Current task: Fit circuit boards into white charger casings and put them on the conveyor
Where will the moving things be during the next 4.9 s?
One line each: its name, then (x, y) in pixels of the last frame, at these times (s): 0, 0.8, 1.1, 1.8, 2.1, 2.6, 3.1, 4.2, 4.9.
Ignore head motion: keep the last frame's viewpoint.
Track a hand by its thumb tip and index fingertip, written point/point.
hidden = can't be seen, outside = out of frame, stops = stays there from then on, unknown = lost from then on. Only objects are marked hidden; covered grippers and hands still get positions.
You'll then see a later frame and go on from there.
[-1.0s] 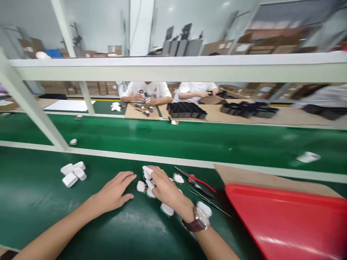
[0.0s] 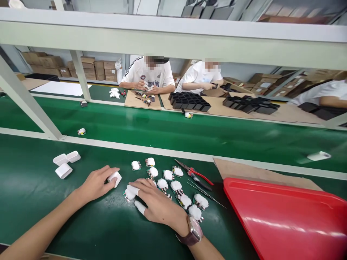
white charger casing: (115, 178) (117, 177) (118, 177) (120, 181) (120, 182) (124, 184) (117, 131) (139, 137) (139, 137)
white charger casing: (64, 170) (64, 170) (64, 170) (64, 170) (64, 170) (64, 170) (64, 170) (78, 170) (114, 166)
white-topped circuit board: (131, 193) (133, 183) (133, 182) (128, 185) (128, 186) (127, 187) hidden hidden hidden
white-topped circuit board: hidden hidden hidden hidden hidden (151, 184) (151, 184) (120, 183) (121, 188)
left hand: (116, 178)/(119, 171) (118, 182)/(122, 170) (121, 188)/(126, 177) (120, 187)/(125, 170) (121, 188)/(126, 171) (122, 193)/(127, 185) (115, 138)/(117, 138) (78, 177)/(82, 170) (108, 168)/(116, 159)
right hand: (139, 201)/(128, 191) (139, 186)/(133, 177) (139, 186)/(134, 177) (136, 191)/(128, 185) (136, 192)/(128, 189) (135, 192)/(124, 185) (150, 171)/(144, 166) (122, 192)/(123, 184) (126, 197)/(126, 197)

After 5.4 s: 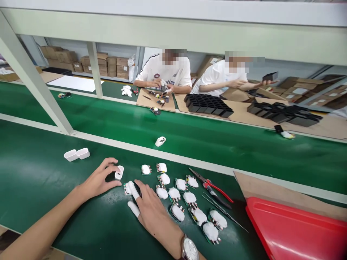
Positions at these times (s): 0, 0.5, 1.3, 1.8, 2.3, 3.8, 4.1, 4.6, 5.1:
white charger casing: (119, 173) (121, 181) (122, 187) (124, 189) (127, 188) (124, 131) (140, 135) stops
white charger casing: (83, 153) (83, 153) (83, 153) (83, 153) (83, 153) (83, 153) (85, 153) (121, 181) (119, 185)
white-topped circuit board: (146, 169) (146, 169) (146, 169) (146, 169) (146, 169) (134, 175) (136, 174) (135, 182) (136, 184)
left hand: (119, 181)/(120, 172) (120, 186)/(126, 171) (124, 189)/(131, 176) (123, 195)/(131, 177) (123, 194)/(123, 187) (123, 133)/(123, 131) (92, 154)/(90, 145) (126, 200)/(128, 165) (126, 197)/(127, 184)
right hand: (135, 200)/(134, 196) (138, 195)/(136, 183) (142, 198)/(133, 191) (136, 198)/(130, 190) (140, 196)/(129, 188) (144, 183)/(136, 179) (137, 183)/(141, 183) (143, 189)/(136, 180) (143, 191)/(139, 178)

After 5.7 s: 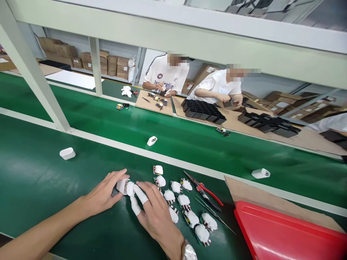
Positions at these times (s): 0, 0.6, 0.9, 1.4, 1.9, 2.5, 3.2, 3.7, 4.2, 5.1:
white charger casing: (123, 186) (121, 189) (126, 189) (142, 195) (135, 134) (170, 146) stops
white charger casing: (67, 153) (67, 153) (67, 153) (67, 153) (67, 153) (114, 180) (121, 190) (126, 192) (126, 192) (129, 192)
white-topped circuit board: (158, 170) (158, 170) (158, 170) (158, 168) (136, 170) (134, 178) (137, 186) (131, 193) stops
left hand: (121, 191)/(126, 170) (122, 193)/(128, 173) (122, 197)/(128, 183) (125, 193)/(128, 198) (127, 138)/(128, 133) (120, 182)/(122, 174) (123, 201)/(130, 184) (130, 195)/(134, 182) (130, 199)/(134, 186) (129, 200)/(134, 187)
right hand: (140, 198)/(133, 188) (139, 199)/(129, 191) (134, 198)/(127, 187) (166, 184)/(162, 171) (137, 176)/(143, 175) (142, 189)/(136, 182) (144, 193)/(142, 183) (143, 202)/(136, 198) (142, 201)/(135, 202) (139, 202)/(131, 193)

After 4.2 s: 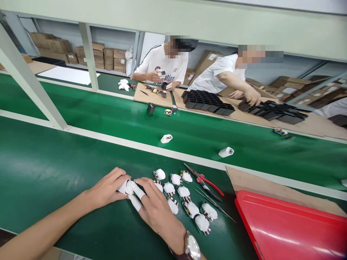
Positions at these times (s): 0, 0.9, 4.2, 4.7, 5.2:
left hand: (129, 193)/(132, 180) (128, 195)/(133, 181) outside outside outside
right hand: (140, 195)/(133, 195) (138, 195)/(129, 187) unknown

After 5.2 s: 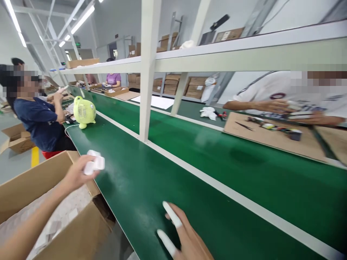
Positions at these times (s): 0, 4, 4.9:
bunch of white charger casings: (94, 163) (174, 184) (171, 177)
white-topped circuit board: hidden outside (261, 256)
left hand: (97, 172)/(96, 163) (162, 174)/(175, 170) (225, 247)/(245, 238)
right hand: (165, 223)/(163, 196) (179, 212)/(188, 185) outside/(250, 255)

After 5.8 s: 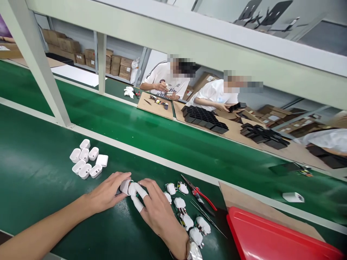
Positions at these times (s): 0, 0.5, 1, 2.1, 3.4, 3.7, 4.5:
white charger casing: (125, 186) (130, 186) (140, 184) (162, 148) stops
white charger casing: (96, 171) (96, 171) (96, 171) (102, 173) (126, 188) stops
white-topped circuit board: hidden hidden (162, 197) (145, 193) (133, 191) (131, 191) (131, 189)
left hand: (125, 192)/(132, 174) (124, 194)/(131, 181) (126, 190)/(127, 192) (100, 175)/(108, 174) (125, 194)/(132, 178) (124, 195)/(133, 179) (127, 191)/(126, 197)
right hand: (144, 199)/(135, 195) (137, 195)/(127, 185) (158, 193)/(158, 176) (144, 202)/(145, 195) (143, 201)/(134, 193) (144, 203)/(132, 196) (175, 194)/(172, 181)

